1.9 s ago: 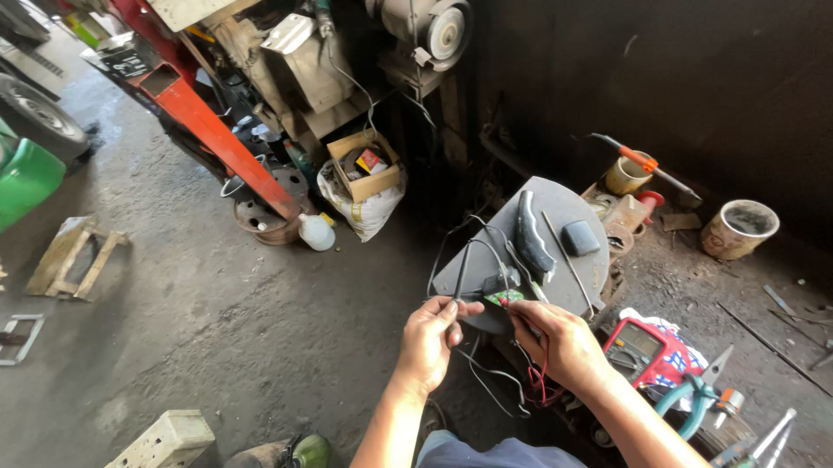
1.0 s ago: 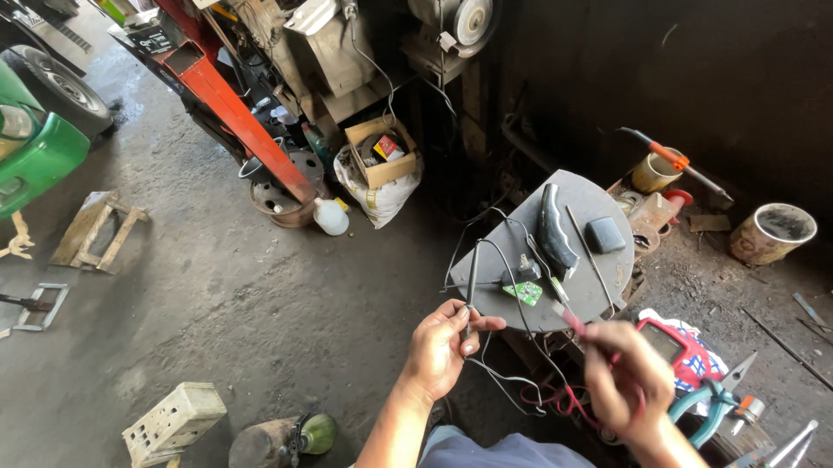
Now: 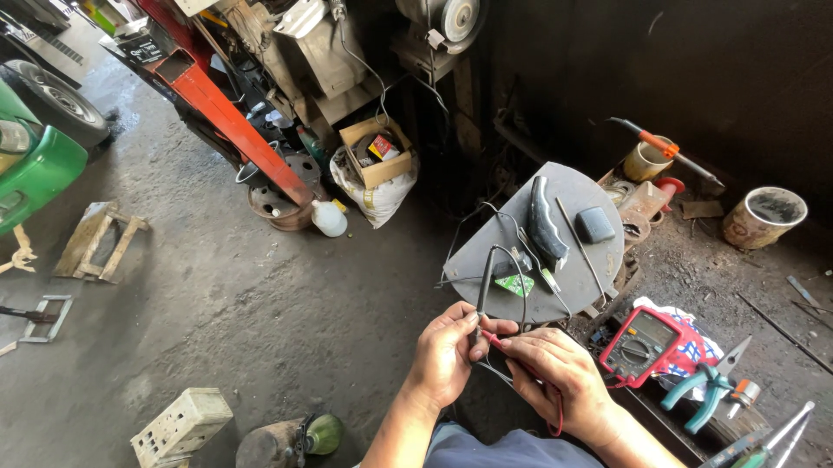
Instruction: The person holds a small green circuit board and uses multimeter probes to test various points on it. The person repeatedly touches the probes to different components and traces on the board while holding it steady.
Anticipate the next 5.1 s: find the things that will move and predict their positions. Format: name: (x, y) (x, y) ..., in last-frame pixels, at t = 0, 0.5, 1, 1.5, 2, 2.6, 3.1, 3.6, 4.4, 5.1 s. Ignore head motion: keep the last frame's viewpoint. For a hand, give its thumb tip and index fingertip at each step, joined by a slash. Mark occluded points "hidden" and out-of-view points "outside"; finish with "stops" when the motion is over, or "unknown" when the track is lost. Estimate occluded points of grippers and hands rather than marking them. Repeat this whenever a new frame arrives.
black multimeter probe: (482, 299) (471, 274) (477, 266) (477, 267) (477, 266) (478, 268) (478, 268) (461, 265) (464, 289) (470, 274)
red multimeter probe: (512, 352) (561, 339) (538, 325) (539, 325) (537, 322) (538, 320) (537, 320) (549, 324) (500, 352) (536, 321)
left hand: (476, 315)/(472, 329) (467, 290)/(471, 301) (472, 283)/(479, 293) (474, 283)/(480, 293) (473, 283)/(483, 292) (474, 285)/(483, 293) (475, 285)/(485, 292) (458, 285)/(468, 290) (459, 314)/(466, 322) (468, 293)/(475, 302)
right hand: (506, 365)/(500, 345) (541, 323)/(544, 299) (519, 313)/(520, 292) (518, 309)/(517, 292) (515, 307)/(515, 289) (517, 306)/(514, 289) (516, 307)/(514, 288) (530, 313)/(524, 291) (490, 357)/(480, 338) (518, 310)/(516, 298)

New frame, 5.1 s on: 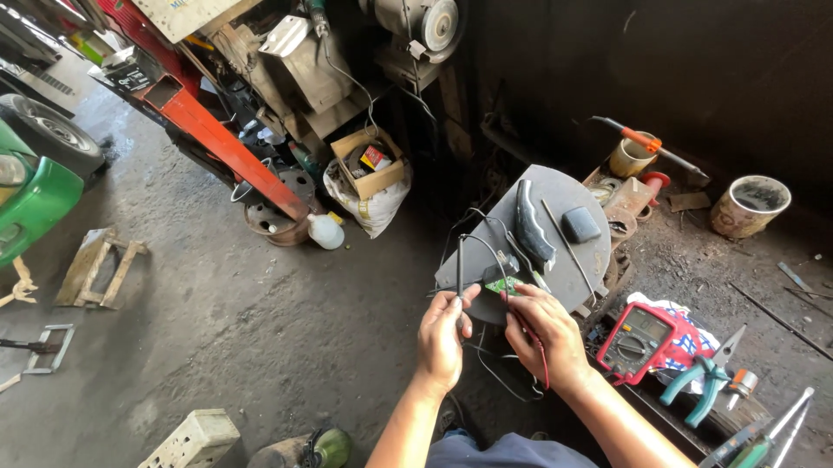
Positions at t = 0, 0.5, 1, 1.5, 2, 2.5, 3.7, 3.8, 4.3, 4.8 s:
black multimeter probe: (459, 282) (465, 280) (465, 280) (466, 280) (466, 279) (464, 278) (470, 272) (475, 266) (477, 237) (457, 243)
red multimeter probe: (526, 325) (523, 324) (524, 324) (524, 324) (525, 323) (527, 324) (524, 371) (518, 352) (520, 311) (532, 308)
black plastic adapter casing: (500, 268) (500, 268) (500, 268) (500, 268) (500, 268) (500, 268) (500, 268) (500, 268) (500, 268) (487, 255)
left hand: (458, 301)/(465, 310) (463, 300)/(471, 308) (463, 299)/(471, 308) (463, 299)/(471, 307) (464, 298)/(471, 307) (462, 298)/(469, 306) (471, 280)/(464, 288) (480, 268)/(459, 283) (495, 259)/(477, 268) (487, 269)/(455, 268)
right hand: (508, 316)/(505, 303) (504, 313)/(501, 299) (505, 312)/(502, 298) (506, 313)/(502, 297) (506, 312)/(503, 297) (507, 315)/(504, 299) (526, 344)/(516, 304) (523, 339)/(520, 304) (506, 303)/(511, 281) (508, 303)/(509, 289)

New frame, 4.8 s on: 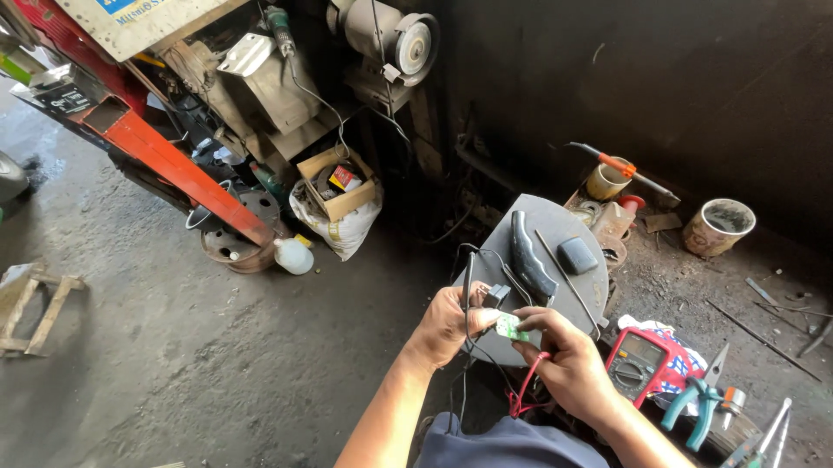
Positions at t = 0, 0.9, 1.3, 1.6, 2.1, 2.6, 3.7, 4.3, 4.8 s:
small green circuit board: (510, 326) (516, 312) (513, 308) (523, 308) (523, 292) (575, 315) (552, 331) (498, 353) (502, 354)
black multimeter probe: (466, 289) (455, 285) (450, 289) (467, 301) (460, 294) (486, 290) (451, 334) (465, 340) (468, 331)
red multimeter probe: (544, 352) (540, 351) (531, 354) (519, 358) (522, 353) (573, 373) (570, 387) (536, 404) (537, 404)
black plastic adapter casing: (493, 298) (495, 295) (488, 293) (487, 306) (495, 295) (475, 284) (484, 291) stops
left hand: (500, 316)/(465, 316) (488, 299)/(503, 309) (484, 300)/(505, 304) (501, 308)/(493, 340) (493, 302)/(489, 330) (490, 297)/(480, 302) (469, 334)/(473, 349) (483, 349)/(495, 333) (488, 344)/(503, 335)
right hand: (518, 347)/(519, 332) (506, 338)/(509, 336) (501, 341)/(502, 326) (510, 348)/(506, 336) (517, 341)/(519, 320) (559, 346)/(557, 345) (549, 365)/(544, 364) (512, 389)/(507, 394) (513, 388)/(506, 392)

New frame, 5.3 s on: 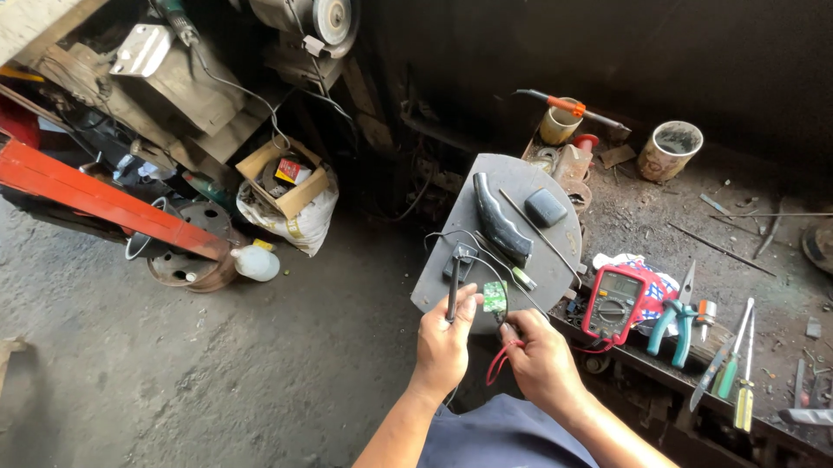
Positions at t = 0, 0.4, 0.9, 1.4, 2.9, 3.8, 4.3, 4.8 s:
black multimeter probe: (453, 292) (462, 300) (440, 342) (514, 400) (490, 372) (502, 317) (516, 333) (532, 347)
red multimeter probe: (513, 343) (515, 345) (546, 368) (555, 409) (583, 404) (562, 334) (557, 328) (562, 318)
left hand: (471, 299)/(476, 288) (475, 307)/(482, 298) (454, 330)/(469, 322) (501, 404)/(515, 401) (485, 347)/(488, 321) (503, 319)/(500, 297) (510, 327)/(502, 298) (511, 333)/(508, 305)
right hand: (503, 330)/(501, 327) (504, 328)/(510, 326) (539, 365)/(543, 352) (514, 400)/(502, 390) (555, 370)/(529, 352) (530, 321)/(522, 302) (533, 325)/(525, 309) (539, 317)/(529, 311)

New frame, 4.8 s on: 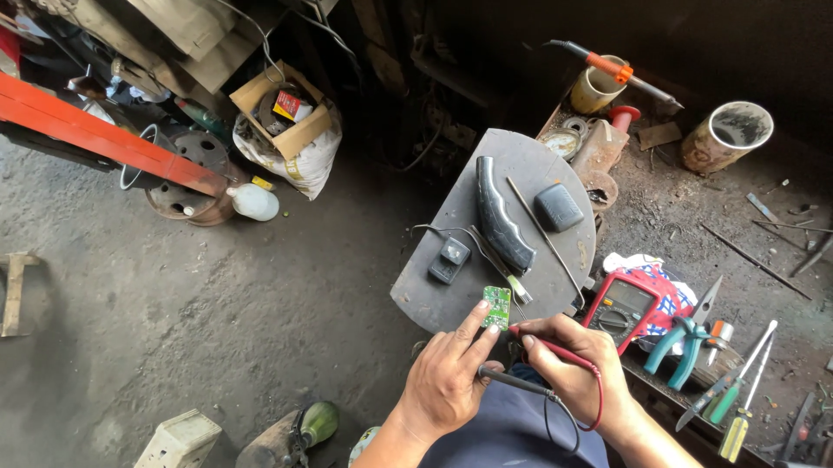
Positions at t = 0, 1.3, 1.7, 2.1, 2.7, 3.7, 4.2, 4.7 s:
black multimeter probe: (513, 381) (513, 380) (513, 380) (512, 380) (501, 374) (488, 398) (484, 408) (506, 396)
red multimeter probe: (553, 348) (553, 348) (553, 348) (554, 350) (540, 385) (534, 419) (554, 377) (547, 365)
left hand: (493, 358)/(493, 328) (495, 359)/(493, 329) (495, 360)/(493, 328) (496, 362)/(493, 328) (486, 362)/(484, 324) (460, 388)/(454, 338) (481, 394)/(468, 388) (491, 378)/(468, 380)
right hand: (527, 343)/(517, 332) (527, 343)/(517, 333) (526, 343)/(517, 333) (530, 345)/(520, 337) (506, 411)/(497, 362) (496, 419)/(489, 401) (538, 373)/(538, 336) (527, 359)/(519, 338)

